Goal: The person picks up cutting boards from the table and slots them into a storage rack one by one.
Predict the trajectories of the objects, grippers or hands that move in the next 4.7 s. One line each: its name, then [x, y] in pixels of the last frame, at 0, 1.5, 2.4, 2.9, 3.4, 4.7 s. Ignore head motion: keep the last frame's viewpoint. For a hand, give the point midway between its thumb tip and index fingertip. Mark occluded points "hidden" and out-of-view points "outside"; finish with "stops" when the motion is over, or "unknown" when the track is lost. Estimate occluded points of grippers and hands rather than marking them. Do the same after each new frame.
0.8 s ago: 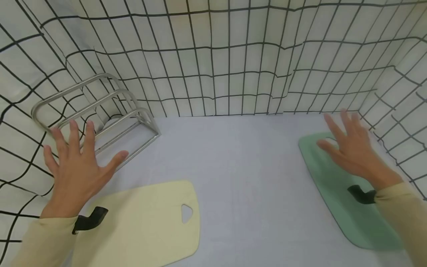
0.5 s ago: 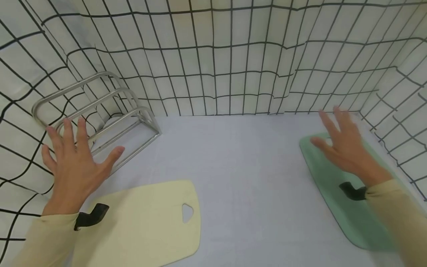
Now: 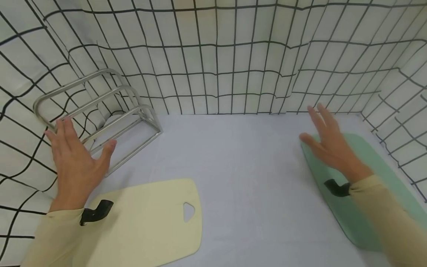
left hand: [84, 131] [66, 140] [66, 142] [73, 144] [78, 148] [79, 152]
right hand: [295, 121] [243, 103] [218, 105] [206, 107] [194, 116] [172, 119]

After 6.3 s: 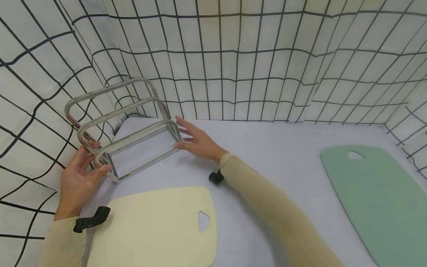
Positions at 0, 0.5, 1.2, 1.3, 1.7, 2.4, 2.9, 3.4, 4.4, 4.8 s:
metal wire storage rack: [125, 127] [128, 128] [130, 129] [130, 129] [132, 130] [132, 131] [131, 131] [134, 132] [143, 130] [146, 130]
left hand: [96, 155] [96, 155] [95, 155] [95, 155] [93, 155] [91, 154] [86, 152] [88, 152] [98, 148] [102, 147]
right hand: [168, 132] [165, 133] [166, 130] [165, 130] [165, 131] [166, 129] [167, 131] [168, 131] [175, 131] [179, 132]

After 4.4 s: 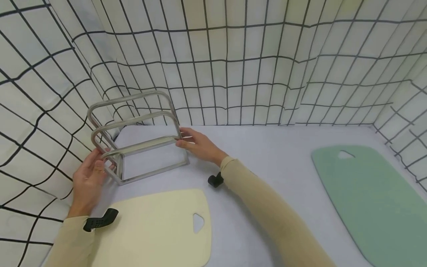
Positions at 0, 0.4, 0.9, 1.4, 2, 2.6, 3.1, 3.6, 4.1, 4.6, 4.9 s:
metal wire storage rack: [138, 136] [141, 136] [146, 135] [148, 134] [150, 134] [153, 134] [158, 134] [162, 132] [167, 131] [172, 131] [174, 131]
left hand: [96, 154] [100, 153] [104, 151] [106, 150] [110, 150] [111, 150] [117, 148] [122, 148] [126, 147] [131, 145] [135, 145]
right hand: [170, 136] [173, 136] [177, 136] [178, 137] [181, 137] [183, 137] [188, 137] [192, 137] [196, 136] [200, 136] [203, 136]

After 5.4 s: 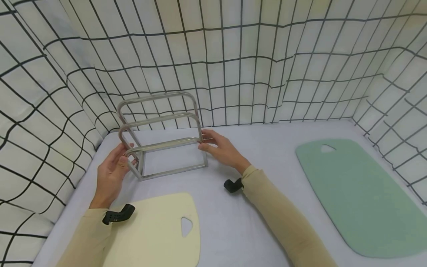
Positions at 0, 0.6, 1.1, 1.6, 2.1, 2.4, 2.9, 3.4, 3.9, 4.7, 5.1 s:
metal wire storage rack: [162, 134] [166, 134] [171, 133] [177, 132] [182, 131] [185, 131] [189, 130] [194, 130] [196, 130] [203, 129] [206, 129]
left hand: [120, 151] [124, 150] [130, 149] [137, 147] [142, 146] [145, 145] [149, 143] [153, 142] [156, 142] [162, 140] [165, 140]
right hand: [191, 138] [195, 138] [199, 138] [206, 136] [210, 136] [213, 137] [216, 136] [220, 136] [223, 136] [229, 135] [231, 135]

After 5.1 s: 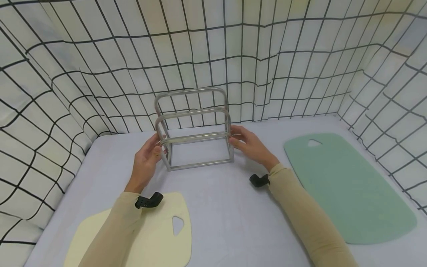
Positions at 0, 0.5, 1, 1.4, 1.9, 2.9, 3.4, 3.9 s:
metal wire storage rack: [194, 128] [198, 128] [201, 128] [203, 128] [205, 128] [206, 127] [209, 127] [211, 127]
left hand: [154, 140] [158, 139] [160, 139] [162, 139] [164, 139] [165, 139] [168, 138] [171, 138]
right hand: [220, 134] [224, 134] [227, 135] [229, 134] [231, 135] [232, 135] [235, 134] [238, 134]

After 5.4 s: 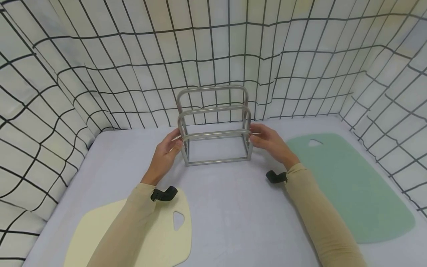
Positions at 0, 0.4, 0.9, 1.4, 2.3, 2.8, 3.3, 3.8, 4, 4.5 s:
left hand: [174, 134] [175, 135] [173, 134] [172, 134] [171, 132] [173, 132] [178, 133] [184, 134] [187, 135] [196, 138]
right hand: [240, 133] [240, 134] [241, 134] [249, 131] [266, 129] [278, 126] [286, 124] [292, 124] [294, 124] [300, 123]

